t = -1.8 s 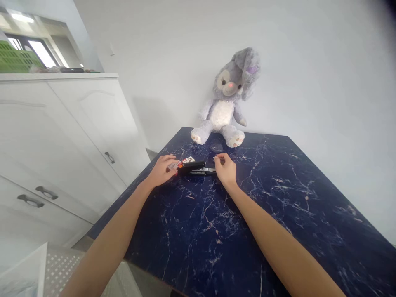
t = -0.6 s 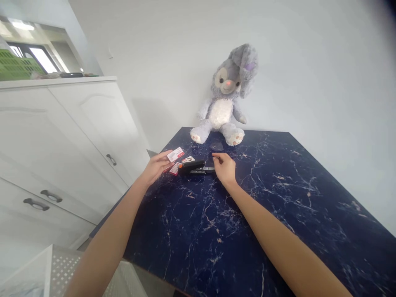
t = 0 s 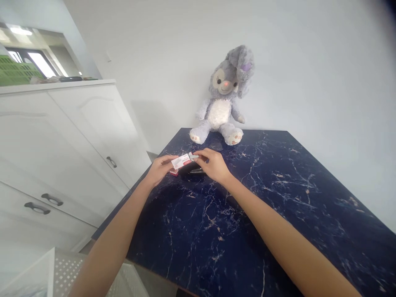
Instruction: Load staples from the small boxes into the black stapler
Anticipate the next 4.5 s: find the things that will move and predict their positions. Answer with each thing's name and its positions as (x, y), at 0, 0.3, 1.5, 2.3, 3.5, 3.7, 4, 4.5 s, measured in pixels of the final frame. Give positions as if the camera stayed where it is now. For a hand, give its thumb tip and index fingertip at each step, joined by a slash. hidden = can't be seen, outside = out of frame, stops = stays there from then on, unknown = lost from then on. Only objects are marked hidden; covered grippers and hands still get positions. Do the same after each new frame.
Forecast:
red and white staple box: (181, 161) (182, 163) (183, 159) (186, 158) (189, 159) (179, 156) (176, 166) hidden
silver strip of staples: hidden hidden hidden hidden hidden hidden (209, 168) (303, 92)
left hand: (177, 163)/(179, 158) (177, 163)/(180, 159) (180, 159)/(179, 157) (182, 162)/(182, 155) (186, 164)/(186, 157) (175, 158)/(176, 154) (172, 163)/(174, 162) (184, 170)/(185, 164)
right hand: (196, 159)/(192, 156) (193, 157)/(190, 154) (200, 148)/(198, 148) (196, 153)/(193, 149) (199, 155)/(196, 155) (207, 156)/(203, 156) (217, 170)/(206, 169) (288, 96)/(266, 97)

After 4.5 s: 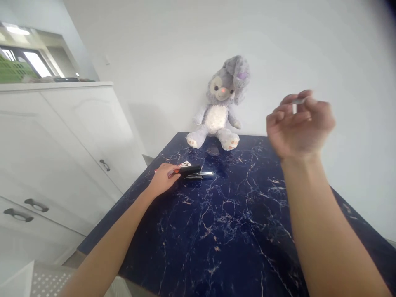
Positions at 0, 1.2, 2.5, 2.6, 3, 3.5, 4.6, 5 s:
red and white staple box: hidden hidden (161, 157) (167, 164) (173, 169) hidden hidden hidden
red and white staple box: hidden hidden (162, 171) (162, 171) (162, 170) (184, 174) (185, 178) (186, 175)
silver strip of staples: (298, 101) (204, 172) (206, 173) (204, 175) (204, 174) (197, 177) (191, 187) (192, 186)
left hand: (180, 174)/(181, 168) (177, 175)/(178, 175) (164, 165)/(162, 156) (166, 168)/(166, 163) (162, 174)/(160, 169) (176, 175)/(181, 166) (177, 181)/(185, 172) (179, 176)/(185, 169)
right hand: (284, 104)/(262, 104) (206, 173)/(206, 172) (207, 174)/(207, 171) (205, 176)/(204, 173) (205, 177)/(205, 174) (197, 180)/(196, 176) (192, 191)/(190, 188) (192, 190)/(191, 187)

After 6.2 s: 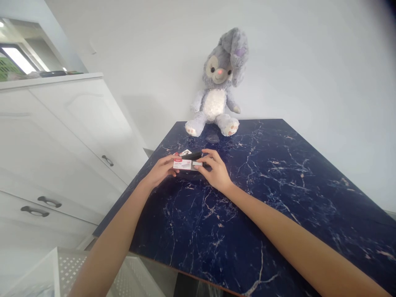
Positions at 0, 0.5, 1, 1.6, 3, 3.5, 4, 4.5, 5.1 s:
red and white staple box: (183, 164) (181, 161) (184, 162) (192, 164) hidden hidden hidden hidden hidden
left hand: (178, 161)/(181, 159) (178, 160)/(180, 156) (177, 159)/(181, 156) (184, 165)/(189, 160) (181, 166)/(181, 153) (182, 168)/(182, 155) (185, 169)/(182, 155) (187, 170)/(183, 154) (184, 164)/(183, 155)
right hand: (198, 166)/(197, 163) (200, 165)/(197, 159) (204, 160)/(204, 155) (203, 160)/(200, 161) (202, 170)/(200, 152) (199, 171)/(200, 149) (198, 172)/(197, 151) (199, 171)/(199, 150) (203, 163)/(205, 148)

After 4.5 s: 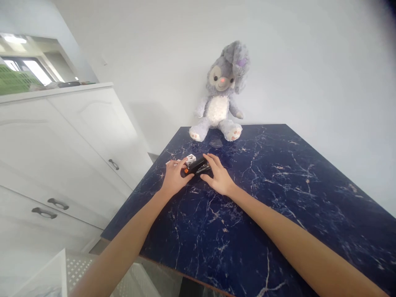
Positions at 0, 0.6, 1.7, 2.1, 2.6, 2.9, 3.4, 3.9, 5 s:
black stapler with orange button: (197, 167) (198, 165) (197, 167) (197, 168) (215, 176) (246, 187) (251, 190) (256, 195) (249, 185)
red and white staple box: hidden hidden hidden hidden hidden (203, 184) (199, 179) (208, 180) (222, 175)
small white box with dark print: (191, 158) (191, 158) (191, 158) (190, 159) (205, 167) (232, 174) (234, 170) stops
left hand: (192, 174)/(188, 159) (189, 168)/(188, 159) (187, 170)/(188, 165) (184, 164)/(187, 158) (206, 179)/(208, 168) (237, 194)/(235, 179) (205, 178)/(203, 166) (212, 181)/(213, 171) (225, 188)/(232, 182)
right hand: (203, 175)/(204, 155) (207, 168)/(209, 153) (210, 168)/(208, 160) (210, 166)/(209, 158) (212, 171)/(212, 160) (237, 179)/(236, 165) (248, 198)/(251, 167) (262, 208)/(254, 175) (260, 193)/(256, 184)

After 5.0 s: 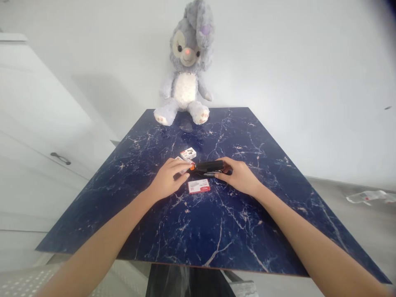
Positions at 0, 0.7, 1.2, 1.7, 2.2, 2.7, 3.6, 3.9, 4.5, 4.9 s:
red and white staple box: (199, 186) (199, 186) (202, 184) (203, 182) (194, 174) (184, 165) (192, 172) (192, 171) (186, 167) (182, 164)
left hand: (187, 173)/(193, 167) (185, 172)/(193, 168) (185, 173)/(189, 169) (191, 179)/(195, 174) (184, 169)/(187, 165) (176, 161)/(178, 156) (182, 166)/(184, 164) (183, 166)/(184, 164) (178, 163)/(179, 161) (173, 162)/(175, 160)
right hand: (218, 174)/(216, 166) (241, 163)/(239, 163) (206, 190)/(207, 183) (206, 188)/(205, 177) (207, 182)/(208, 169) (212, 179)/(213, 169) (208, 180)/(201, 178) (209, 179)/(204, 179) (218, 171)/(215, 171) (229, 163)/(227, 161)

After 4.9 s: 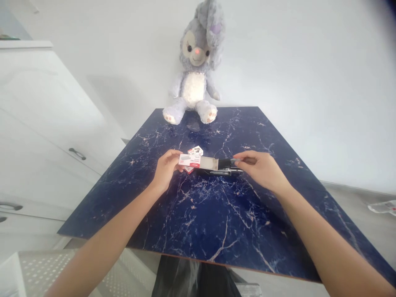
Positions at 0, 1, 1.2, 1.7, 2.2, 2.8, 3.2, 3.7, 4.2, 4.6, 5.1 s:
black stapler with orange button: (220, 167) (220, 167) (220, 167) (220, 167) (220, 167) (220, 167) (220, 167) (217, 166) (216, 168) (215, 172) (214, 174)
red and white staple box: (190, 161) (191, 162) (191, 162) (191, 163) (193, 162) (210, 166) (209, 173) (202, 187) stops
silver strip of staples: (236, 160) (237, 169) (236, 169) (237, 169) (236, 169) hidden hidden hidden hidden hidden hidden
left hand: (181, 158)/(183, 157) (183, 159)/(184, 157) (183, 159)/(184, 157) (183, 159)/(185, 157) (185, 160)/(185, 158) (198, 170)/(200, 166) (195, 171)/(202, 168) (194, 173)/(198, 161) (194, 173)/(199, 164) (194, 176)/(199, 170) (198, 183)/(202, 170)
right hand: (237, 161)/(235, 159) (238, 169)/(236, 169) (238, 169)/(236, 170) (238, 169)/(236, 170) (240, 157)/(239, 160) (221, 165)/(216, 163) (224, 170)/(217, 171) (249, 165)/(243, 158) (235, 173)/(230, 150) (231, 177)/(226, 151) (229, 179)/(224, 152)

